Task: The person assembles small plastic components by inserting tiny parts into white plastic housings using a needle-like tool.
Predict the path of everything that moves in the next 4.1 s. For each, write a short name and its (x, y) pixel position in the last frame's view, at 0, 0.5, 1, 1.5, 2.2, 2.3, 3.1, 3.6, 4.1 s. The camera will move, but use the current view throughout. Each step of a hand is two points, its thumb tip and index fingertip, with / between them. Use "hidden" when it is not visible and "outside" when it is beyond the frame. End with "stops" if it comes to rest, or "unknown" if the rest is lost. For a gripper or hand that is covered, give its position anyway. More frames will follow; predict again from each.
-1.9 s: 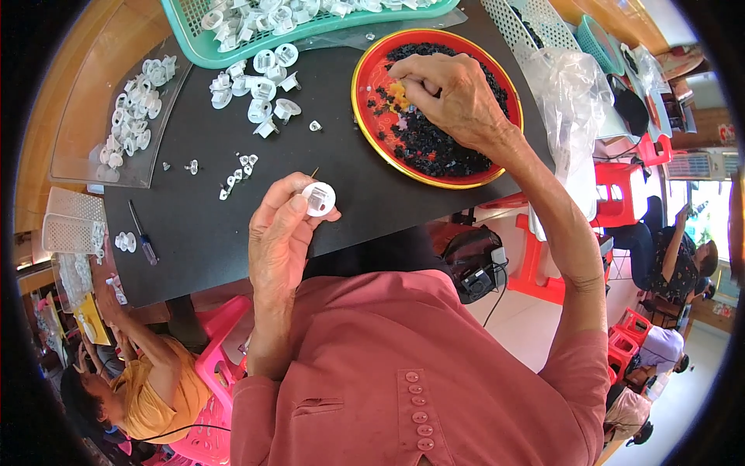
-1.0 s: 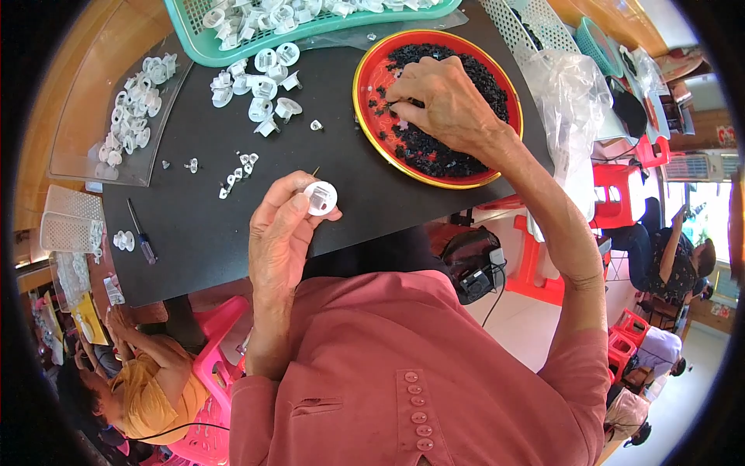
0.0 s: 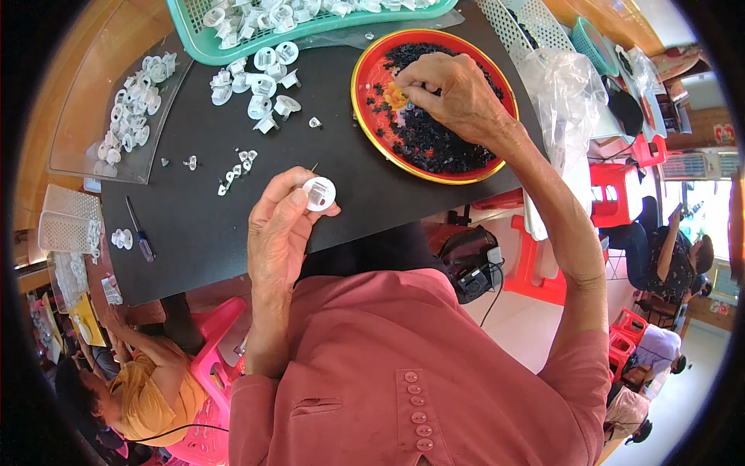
round white plastic housing: (319, 193) (319, 195) (321, 193) (319, 194) (291, 198) (284, 198) (246, 212) (259, 217) (253, 212)
thin brass needle tool: (314, 167) (314, 167) (315, 167) (311, 169) (303, 179) (305, 179) (315, 190) stops
tiny black plastic insert: hidden hidden hidden (344, 150) (308, 174) (305, 177) (284, 184) stops
left hand: (297, 191)/(310, 173) (296, 192)/(310, 174) (298, 192)/(312, 174) (295, 192)/(311, 174) (268, 201)/(279, 181) (262, 201)/(274, 181) (228, 216)/(241, 194) (246, 221)/(255, 198) (234, 216)/(247, 195)
right hand: (412, 87)/(409, 79) (396, 110)/(394, 105) (398, 106)/(389, 100) (363, 151)/(356, 148) (327, 177)/(314, 167) (321, 178)/(308, 168) (334, 176)/(323, 165) (323, 182)/(313, 164) (326, 183)/(319, 165)

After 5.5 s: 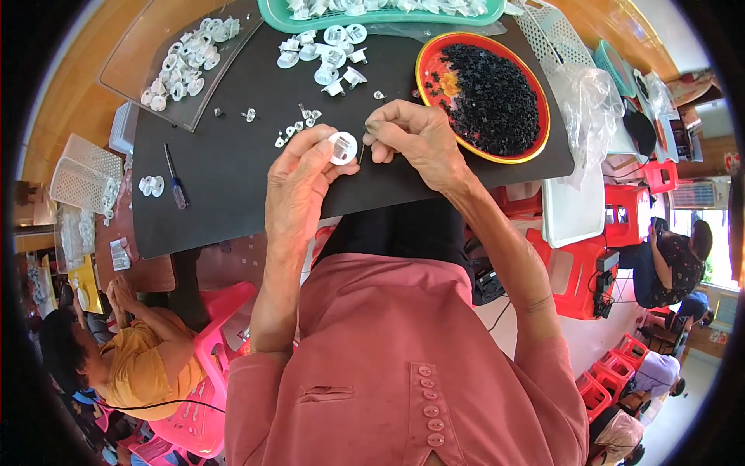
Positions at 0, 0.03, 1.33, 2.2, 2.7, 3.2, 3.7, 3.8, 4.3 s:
round white plastic housing: (342, 148) (343, 146) (284, 155) (285, 161) stops
thin brass needle tool: (362, 151) (363, 151) (365, 148) hidden hidden (372, 125) stops
left hand: (321, 144)/(334, 132) (323, 142)/(335, 131) (263, 149)/(279, 139) (262, 157)/(279, 144) stops
right hand: (376, 126)/(371, 131) (377, 125)/(371, 131) (378, 142)/(372, 137) (353, 167)/(352, 160) (350, 169)/(354, 160) (358, 171)/(354, 166) (359, 171)/(352, 167) (362, 167)/(356, 160) (366, 177)/(366, 171)

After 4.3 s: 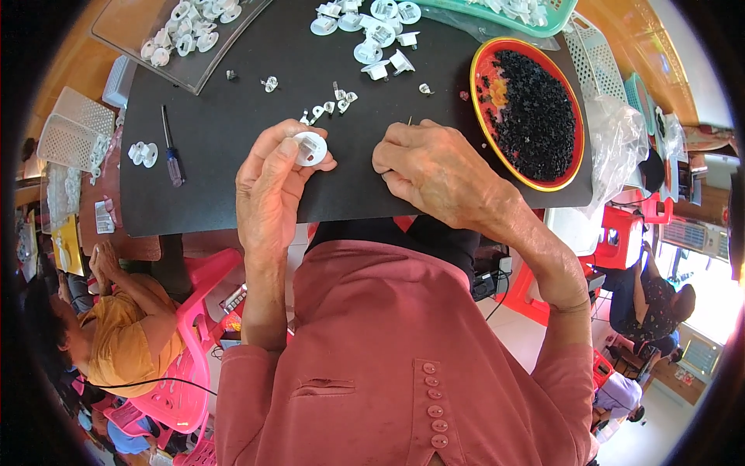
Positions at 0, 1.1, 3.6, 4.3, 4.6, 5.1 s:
round white plastic housing: (310, 149) (310, 149) (315, 151) (315, 151) (316, 149) (343, 163)
tiny black plastic insert: (377, 164) (377, 164) (376, 183) (377, 175) (378, 172) (379, 159)
left hand: (284, 141)/(304, 126) (285, 142)/(305, 127) (292, 145)/(308, 130) (291, 143)/(309, 129) (291, 140)/(312, 128) (319, 153)/(340, 141)
right hand: (395, 179)/(396, 172) (400, 159)/(395, 150) (391, 183)/(382, 180) (390, 184)/(376, 179) (391, 172)/(380, 166) (383, 163)/(376, 151)

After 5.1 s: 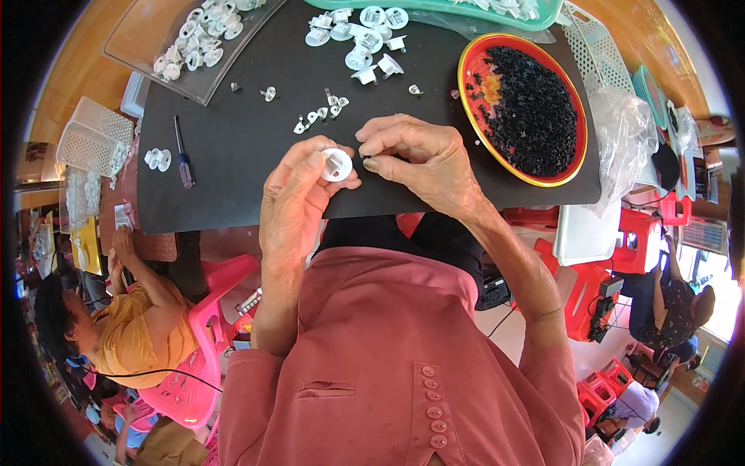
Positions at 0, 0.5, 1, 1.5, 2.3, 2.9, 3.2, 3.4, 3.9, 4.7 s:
round white plastic housing: (335, 164) (343, 161) (349, 162) (357, 150) (367, 153) (358, 145) (369, 145) stops
tiny black plastic insert: (364, 157) (362, 155) (370, 143) (373, 140) (386, 136) (380, 144) (386, 137) (386, 135) (388, 134) (384, 139)
left hand: (313, 155)/(333, 144) (319, 152)/(340, 142) (320, 152)/(347, 143) (340, 144)/(359, 136) (343, 146)/(372, 133) (336, 144)/(360, 127) (345, 141)/(371, 130) (346, 138)/(373, 128) (343, 143)/(371, 129) (344, 148)/(367, 131)
right hand: (376, 163)/(367, 152) (374, 161)/(369, 154) (378, 147)/(373, 138) (381, 144)/(379, 138) (396, 137)/(391, 130) (391, 150)/(386, 141) (396, 142)/(392, 133) (398, 141)/(396, 131) (399, 138)/(399, 129) (395, 143)/(395, 134)

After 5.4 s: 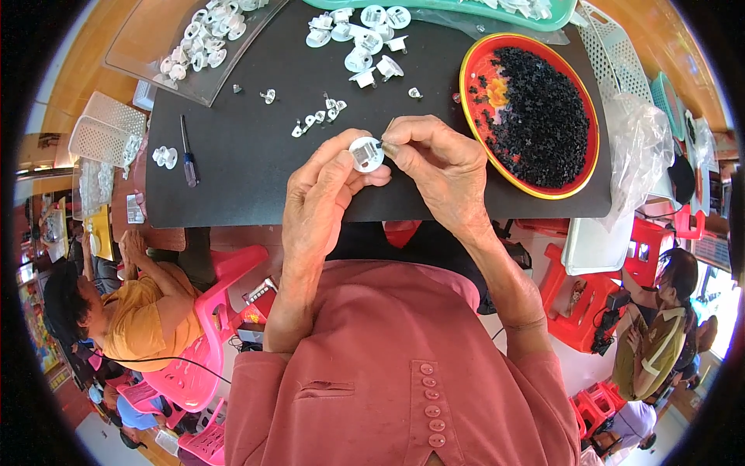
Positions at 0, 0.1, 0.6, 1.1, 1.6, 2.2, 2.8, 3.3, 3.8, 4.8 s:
round white plastic housing: (367, 154) (366, 151) (372, 151) (374, 148) (365, 144) (361, 140) (368, 143) (359, 142) (370, 146) (360, 139)
tiny black plastic insert: (380, 144) (380, 144) (376, 145) (372, 143) (369, 142) (365, 135) (373, 141) (373, 143) (374, 145) (363, 136)
left hand: (341, 152)/(367, 137) (342, 151)/(367, 135) (355, 153)/(376, 140) (367, 157)/(377, 140) (350, 148)/(368, 129) (341, 140)/(364, 123) (348, 135)/(371, 125) (338, 134)/(367, 126) (346, 129)/(374, 122) (333, 129)/(365, 120)
right hand: (392, 150)/(391, 141) (391, 150)/(390, 141) (389, 154)/(388, 146) (389, 152)/(387, 145) (383, 155)/(380, 137) (387, 154)/(383, 128) (386, 156)/(379, 133) (380, 160)/(368, 142) (379, 159)/(373, 131) (378, 158)/(375, 134)

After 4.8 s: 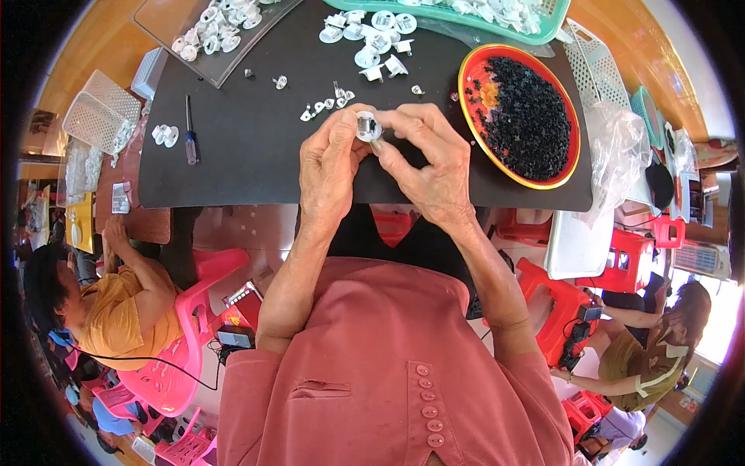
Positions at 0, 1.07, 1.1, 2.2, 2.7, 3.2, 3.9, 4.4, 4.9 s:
thin brass needle tool: hidden (390, 126) (391, 127) (387, 127) hidden hidden (406, 111) stops
round white plastic housing: (335, 21) (335, 21) (335, 21) (360, 101) (390, 117) (390, 121) (402, 132) stops
left hand: (344, 115)/(373, 110) outside outside (330, 87)/(359, 80) (363, 105)/(387, 99) (367, 108)/(390, 103) (379, 118)/(404, 115) stops
right hand: (384, 145)/(384, 121) (382, 156)/(381, 125) (382, 157)/(380, 127) (393, 145)/(403, 104) (393, 136)/(402, 95) (431, 143)/(447, 112) (480, 110)/(476, 105) (476, 108)/(473, 103) (478, 109)/(486, 106)

